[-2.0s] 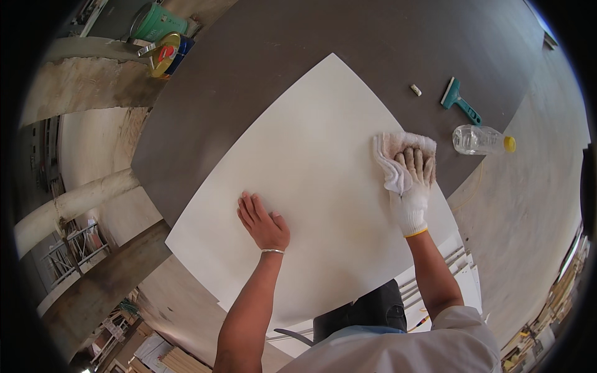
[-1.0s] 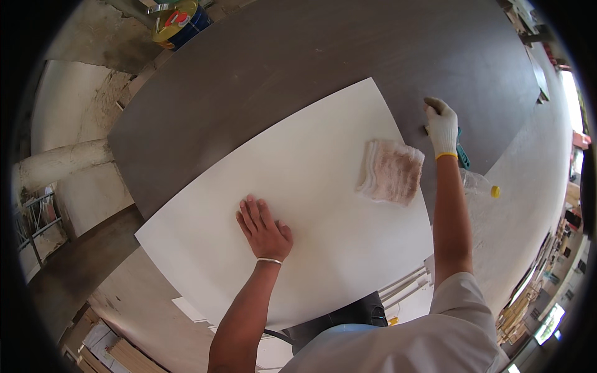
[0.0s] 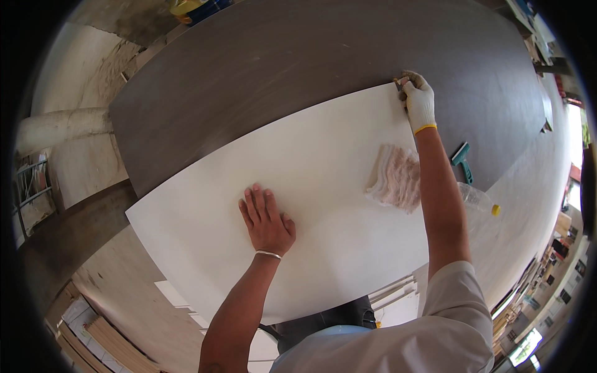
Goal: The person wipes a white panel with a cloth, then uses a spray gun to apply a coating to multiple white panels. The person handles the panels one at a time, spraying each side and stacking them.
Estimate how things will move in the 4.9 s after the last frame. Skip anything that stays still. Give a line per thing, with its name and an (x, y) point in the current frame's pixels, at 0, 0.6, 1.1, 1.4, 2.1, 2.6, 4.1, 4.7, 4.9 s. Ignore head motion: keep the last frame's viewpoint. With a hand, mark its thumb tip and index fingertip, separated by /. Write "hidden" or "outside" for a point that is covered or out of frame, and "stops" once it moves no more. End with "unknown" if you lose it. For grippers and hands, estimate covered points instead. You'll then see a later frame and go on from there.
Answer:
right hand: (405, 80)/(401, 72) (403, 80)/(398, 70) (404, 81)/(398, 71) (403, 80)/(397, 70) (407, 80)/(403, 72) (402, 76)/(398, 69) (401, 82)/(399, 86) stops

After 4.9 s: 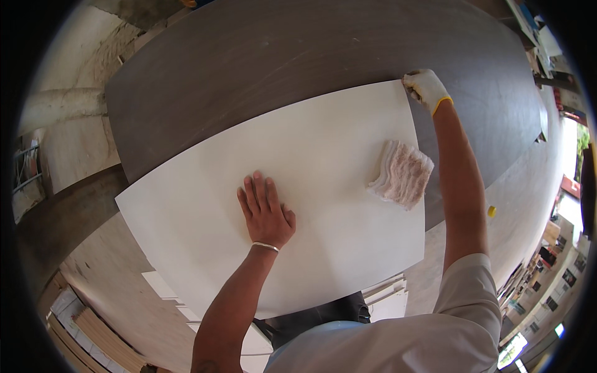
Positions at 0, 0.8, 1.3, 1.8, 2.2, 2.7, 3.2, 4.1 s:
stained white cloth: (402, 174) (402, 174) (402, 174) (402, 174) (394, 160) (450, 238) (479, 201) (485, 248)
white panel with groove: (294, 193) (294, 193) (294, 193) (294, 193) (294, 193) (294, 193) (279, 191) (262, 217)
small white stick: (404, 79) (401, 79) (434, 140) (438, 165) stops
left hand: (281, 206)/(267, 178) (278, 203)/(265, 176) (270, 200)/(260, 173) (267, 195)/(260, 170) (264, 190)/(256, 166) (287, 300)/(282, 279) (273, 284)/(274, 269) outside
right hand: (402, 76)/(404, 82) (402, 73)/(402, 78) (436, 138)/(430, 134) (435, 169)/(443, 158) (365, 181)/(389, 151) (450, 245)/(456, 235) (483, 228)/(499, 217) (574, 240)/(566, 193)

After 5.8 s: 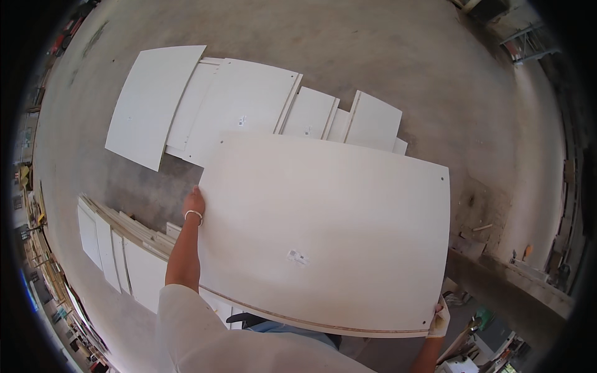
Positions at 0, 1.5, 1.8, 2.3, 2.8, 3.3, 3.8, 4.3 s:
white panel with groove: (322, 228) (323, 177) (320, 173) (320, 172) (324, 171) (327, 170) (328, 177) (329, 176)
left hand: (199, 185)/(199, 195) (284, 250)/(288, 250) (289, 240)/(295, 244) (290, 233)/(296, 240) (296, 233)/(301, 242) (280, 226)/(282, 230) (287, 228)/(289, 231) (307, 234)/(309, 238)
right hand: (442, 307)/(439, 290) (386, 181)/(385, 179) (380, 181)/(387, 179) (369, 189)/(384, 184) (374, 186)/(388, 178) stops

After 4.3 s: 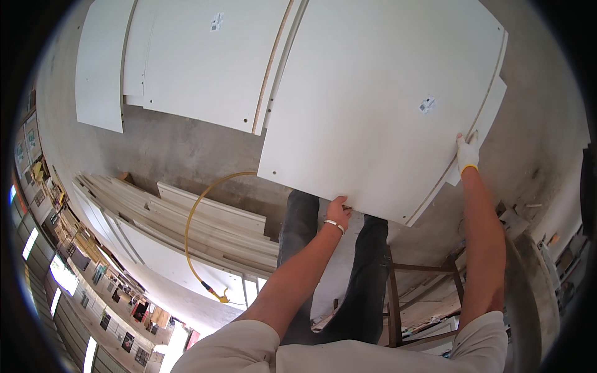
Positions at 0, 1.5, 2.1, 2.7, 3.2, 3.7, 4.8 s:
white panel with groove: (382, 103) (385, 85) (402, 86) (389, 75) (353, 69) stops
left hand: (345, 194)/(347, 196) (304, 186)/(288, 180) (293, 91)/(276, 67) (220, 179)/(217, 173) (359, 266)/(364, 251) (371, 257)/(369, 249) (389, 329)/(388, 340)
right hand: (458, 132)/(476, 130) (463, 133)/(478, 128) (452, 157)/(468, 155) (381, 208)/(387, 196) (376, 296)/(375, 279) (361, 342)/(364, 332) (221, 271)/(213, 266)

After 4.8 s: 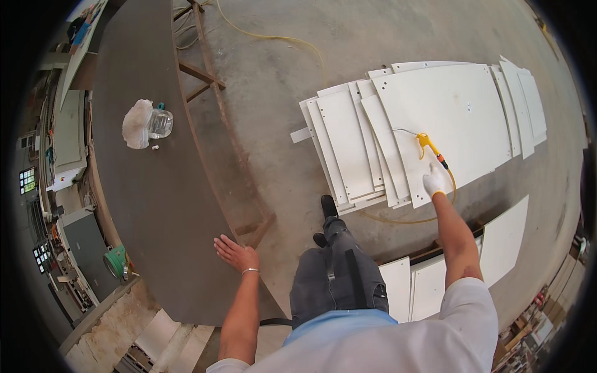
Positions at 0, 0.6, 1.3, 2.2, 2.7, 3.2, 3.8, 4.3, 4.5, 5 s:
yellow spray gun with hose: (424, 141) (386, 204) (434, 266) (474, 253) (466, 249) (450, 259) (473, 250) (472, 268) (469, 268) (475, 267)
white panel with corner holes: (450, 121) (450, 121) (450, 121) (450, 121) (431, 119) (432, 128) (434, 146) (473, 127) (479, 112) (470, 123)
left hand: (245, 246)/(221, 235) (243, 248)/(221, 235) (237, 225)/(220, 216) (411, 200)/(407, 194) (389, 192)/(386, 197) (394, 204)/(388, 208) (372, 216)/(373, 222) (420, 206)/(427, 210) (430, 195)/(435, 199) (424, 203)/(431, 206)
right hand: (426, 175)/(432, 162) (389, 213)/(390, 215) (426, 261)/(423, 265) (471, 249)/(469, 247) (455, 249)/(455, 251) (445, 261)/(445, 260) (460, 249)/(460, 251) (460, 262)/(460, 262) (457, 262)/(457, 261) (462, 261)/(461, 259)

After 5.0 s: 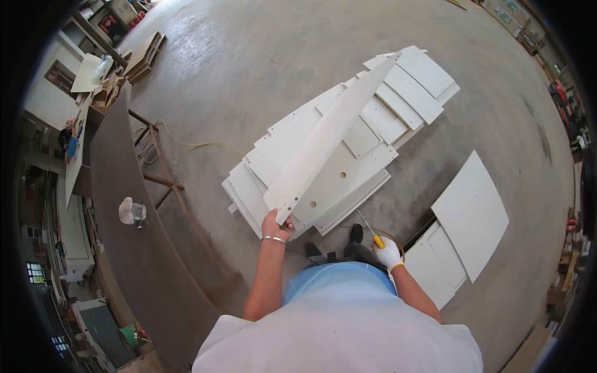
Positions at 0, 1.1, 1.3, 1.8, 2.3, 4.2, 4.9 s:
yellow spray gun with hose: (378, 242) (350, 195) (351, 198) (354, 195) (350, 212) (400, 221) (347, 222)
white panel with corner holes: (328, 135) (310, 156) (312, 163) (323, 163) (322, 174) (300, 129) (304, 134)
left hand: (275, 209)/(282, 209) (254, 215)/(255, 220) (260, 225)/(262, 227) (268, 233)/(269, 237) (256, 184)/(250, 175) (256, 143)/(239, 139) (273, 152)/(262, 148)
right hand: (374, 245)/(375, 244) (342, 195)/(343, 201) (340, 193)/(343, 196) (340, 195)/(350, 193) (336, 209)/(347, 208) (394, 223)/(392, 230) (359, 226)/(358, 226)

